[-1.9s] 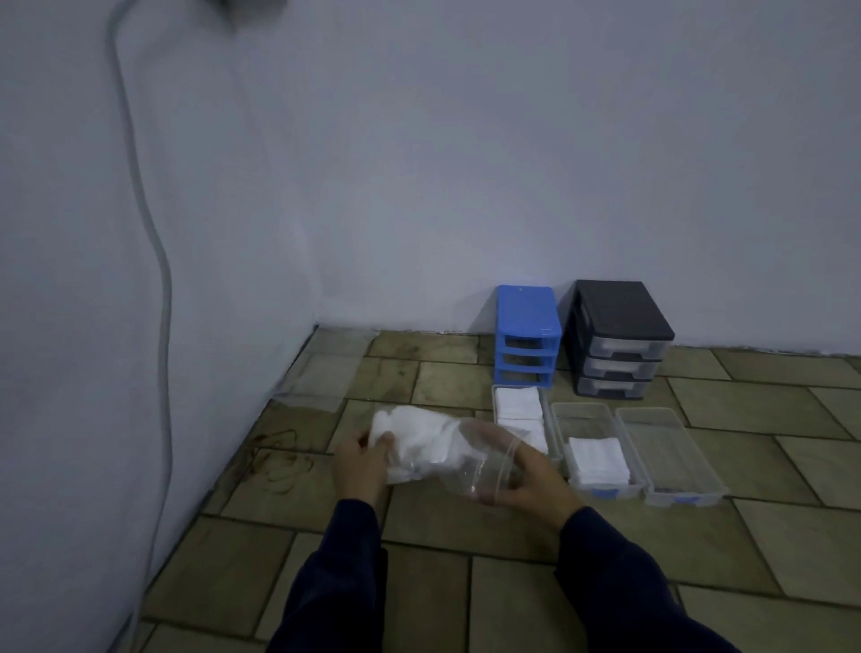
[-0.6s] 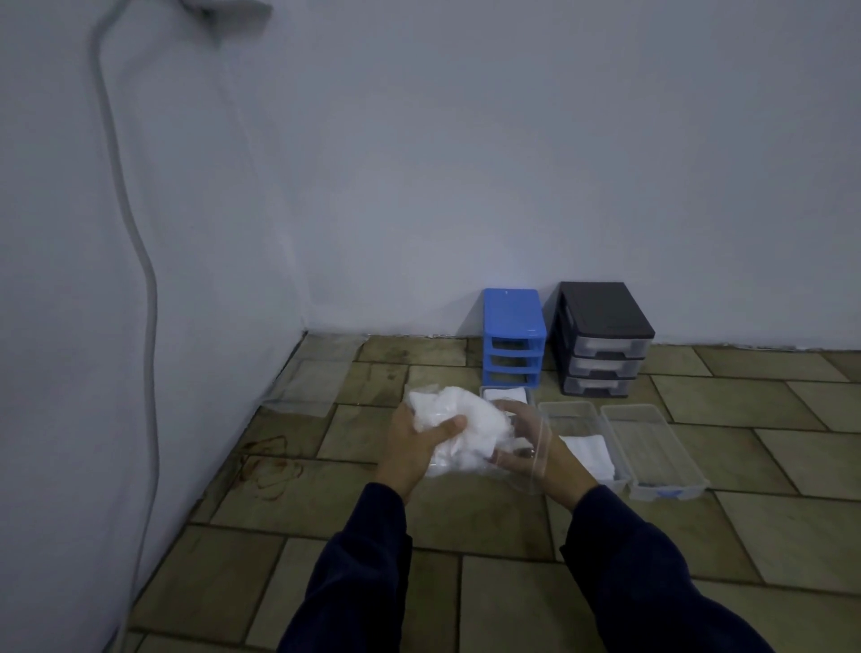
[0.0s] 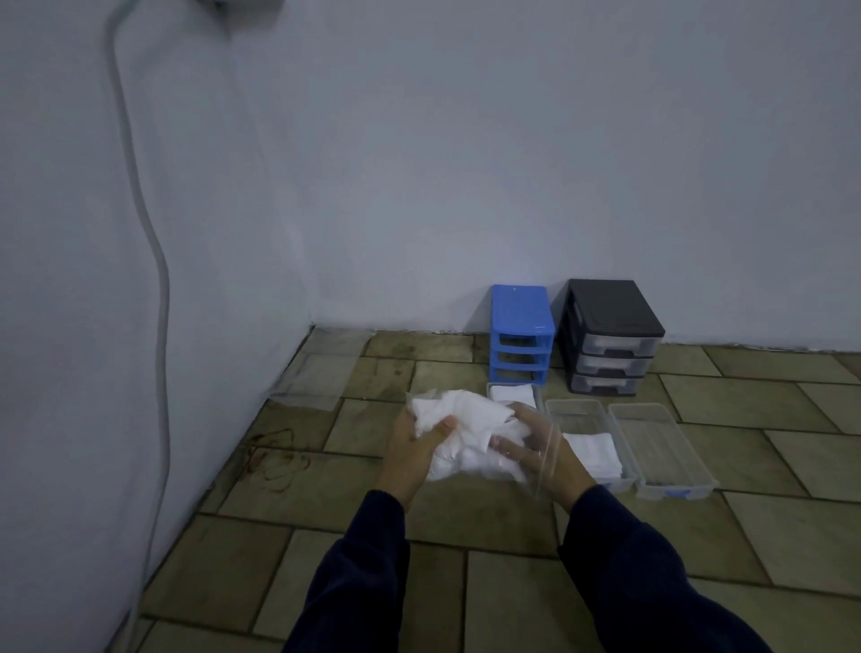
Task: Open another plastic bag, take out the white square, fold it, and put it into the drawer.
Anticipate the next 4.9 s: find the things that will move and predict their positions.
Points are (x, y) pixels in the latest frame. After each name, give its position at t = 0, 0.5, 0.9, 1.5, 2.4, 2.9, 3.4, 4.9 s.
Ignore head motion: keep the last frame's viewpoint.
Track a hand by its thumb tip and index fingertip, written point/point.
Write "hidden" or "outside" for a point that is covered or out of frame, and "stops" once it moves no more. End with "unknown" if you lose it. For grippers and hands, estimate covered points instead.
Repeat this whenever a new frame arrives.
clear plastic zip bag: (478, 439) (470, 437) (466, 447) (449, 457) (404, 465) (402, 464) (402, 463) (448, 472)
large bunch of white squares: (487, 434) (493, 433) (488, 441) (488, 458) (500, 458) (521, 453) (508, 476) (535, 436)
left hand: (453, 416)/(445, 403) (444, 414)/(405, 393) (449, 430)/(433, 406) (454, 445)/(440, 421) (465, 446)/(473, 410) (449, 447)/(471, 413) (491, 432)/(480, 411) (504, 406)/(501, 401)
right hand: (484, 444)/(493, 415) (493, 440)/(501, 420) (491, 447)/(497, 427) (491, 447)/(487, 438) (490, 447)/(493, 433) (517, 446)/(514, 438) (498, 465)/(488, 460) (526, 431)/(519, 409)

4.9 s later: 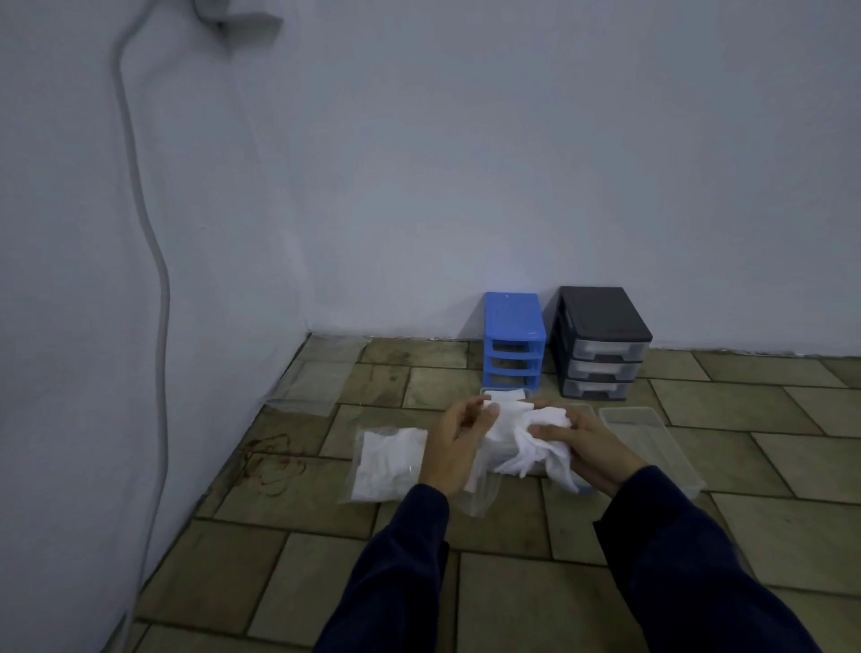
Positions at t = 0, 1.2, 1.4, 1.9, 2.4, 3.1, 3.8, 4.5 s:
large bunch of white squares: (526, 439) (506, 409) (504, 409) (493, 411) (485, 420) (487, 418) (483, 418) (478, 419)
left hand: (496, 409)/(493, 405) (501, 395)/(493, 387) (483, 394)/(482, 404) (465, 390)/(466, 400) (448, 402)/(455, 393) (452, 407)/(444, 382) (471, 398)/(477, 399) (454, 389)/(460, 407)
right hand: (516, 433)/(510, 412) (518, 395)/(496, 384) (514, 396)/(498, 387) (497, 406)/(485, 406) (490, 413)/(495, 428) (482, 410)/(488, 398) (478, 419)/(477, 402) (482, 420)/(479, 412)

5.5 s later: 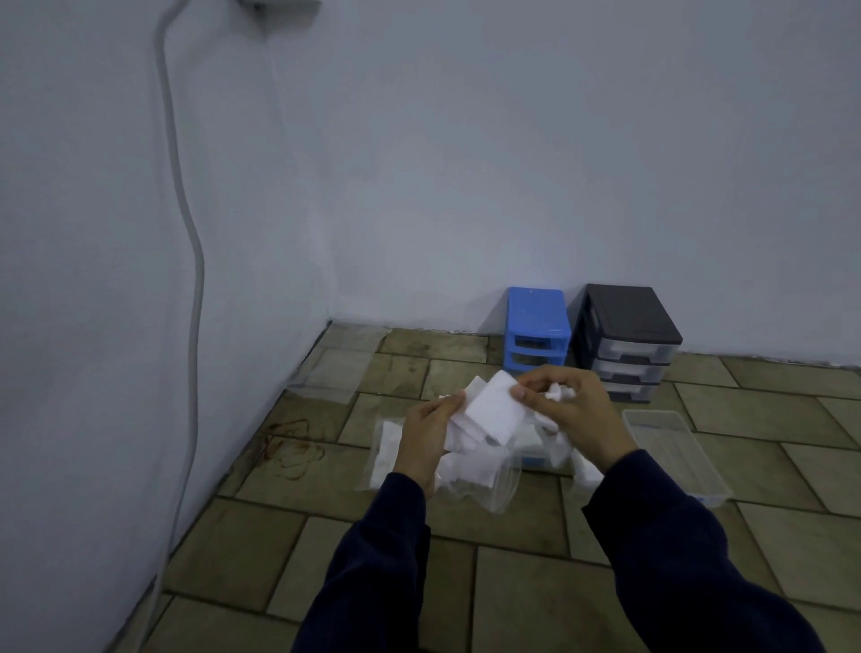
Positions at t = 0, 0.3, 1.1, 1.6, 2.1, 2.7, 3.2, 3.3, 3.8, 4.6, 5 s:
large bunch of white squares: (498, 413) (491, 416) (496, 415) (484, 425) (487, 423) (519, 439) (519, 437) (516, 437) (492, 414) stops
left hand: (463, 393)/(473, 398) (473, 417)/(472, 401) (462, 414)/(478, 406) (466, 420)/(474, 405) (480, 415)/(486, 406) (511, 419)/(516, 434) (502, 429)/(508, 435) (498, 427)/(504, 435) (473, 410)/(467, 411) (466, 396)/(478, 405) (461, 401)/(477, 406)
right hand: (510, 391)/(511, 391) (496, 395)/(497, 394) (502, 391)/(506, 380) (477, 406)/(480, 397) (484, 396)/(489, 395) (548, 368)/(519, 366) (524, 372)/(516, 386) (525, 375)/(517, 376) (508, 396)/(503, 409) (480, 413)/(487, 396) (502, 394)/(502, 404)

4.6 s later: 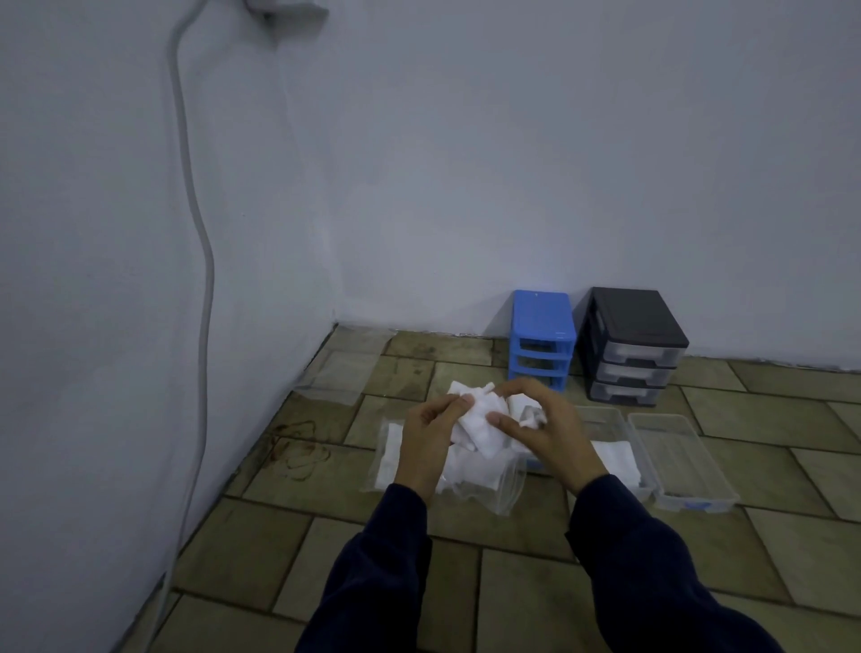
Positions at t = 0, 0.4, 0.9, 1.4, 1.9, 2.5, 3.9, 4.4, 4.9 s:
large bunch of white squares: (490, 417) (495, 416) (500, 411) (494, 409) (490, 407) (480, 413) (492, 398) (490, 412) (469, 414)
left hand: (471, 398)/(483, 407) (466, 403)/(482, 408) (469, 409)/(482, 404) (480, 408)/(469, 368) (487, 413)/(470, 382) (467, 410)/(449, 388) (488, 403)/(484, 403) (472, 401)/(491, 399) (451, 405)/(451, 377)
right hand: (485, 416)/(492, 398) (507, 396)/(507, 406) (517, 389)/(518, 386) (499, 394)/(507, 399) (495, 389)/(508, 394) (503, 384)/(510, 402) (497, 379)/(510, 394) (480, 401)/(499, 403) (505, 385)/(506, 377)

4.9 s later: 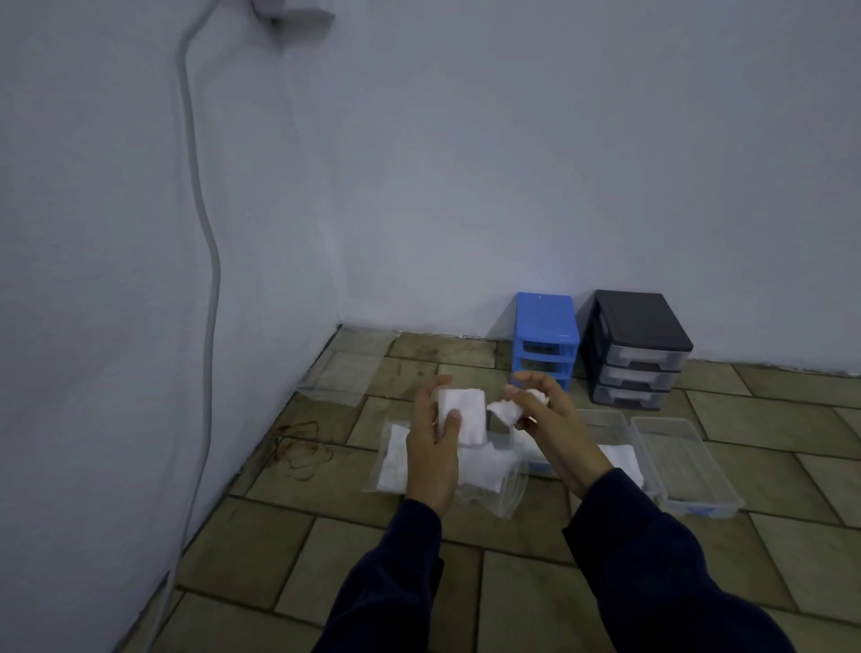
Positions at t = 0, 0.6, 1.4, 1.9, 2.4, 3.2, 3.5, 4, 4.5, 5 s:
clear plastic zip bag: (468, 470) (468, 470) (468, 470) (468, 470) (468, 470) (468, 470) (468, 470) (468, 470) (468, 470) (450, 468)
large bunch of white squares: (471, 416) (484, 414) (480, 414) (480, 415) (457, 417) (463, 423) (475, 423) (474, 424) (465, 422) (429, 427)
left hand: (454, 407)/(454, 379) (459, 414)/(468, 395) (465, 414)/(456, 394) (468, 403)/(482, 399) (437, 408)/(445, 403) (445, 414)/(447, 409) (449, 417)/(450, 414) (460, 410)/(470, 409) (461, 409)/(460, 404) (418, 411)/(424, 419)
right hand: (507, 388)/(508, 379) (492, 428)/(491, 390) (481, 400)/(478, 404) (472, 405)/(487, 413) (489, 415)/(488, 402) (495, 414)/(501, 397) (495, 408)/(489, 403) (468, 416)/(483, 405) (482, 414)/(499, 416) (507, 466)/(508, 453)

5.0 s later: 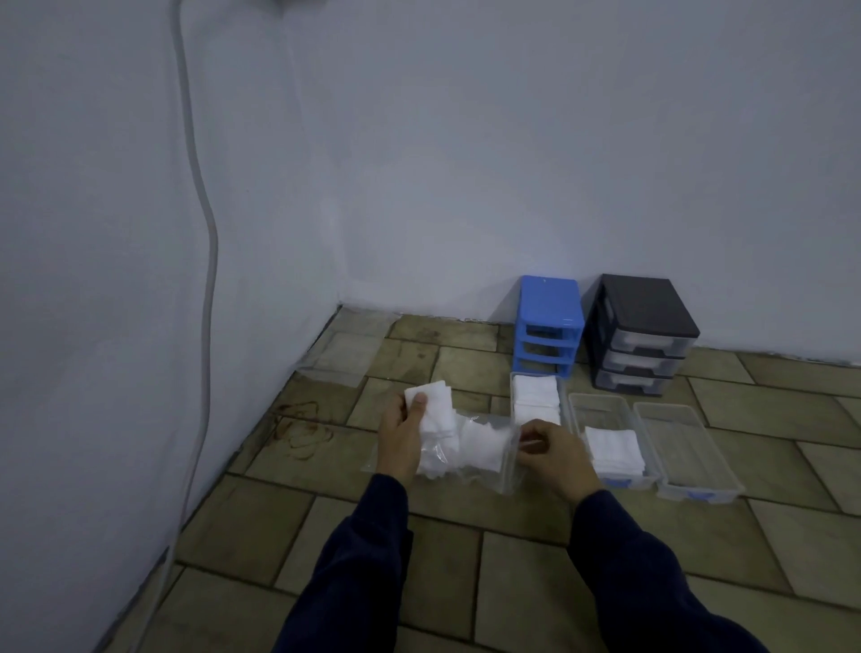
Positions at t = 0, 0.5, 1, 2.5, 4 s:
large bunch of white squares: (430, 409) (433, 410) (427, 406) (500, 389) (507, 415)
small bunch of white squares: (484, 446) (481, 438) (558, 409) (541, 380) (542, 402)
left hand: (420, 392)/(425, 401) (421, 395)/(424, 401) (417, 395)/(418, 397) (500, 367)/(510, 367) (506, 430)/(509, 392)
right hand: (508, 449)/(510, 437) (480, 442)/(494, 420) (562, 398)/(566, 392) (527, 369)/(530, 363) (507, 402)/(521, 380)

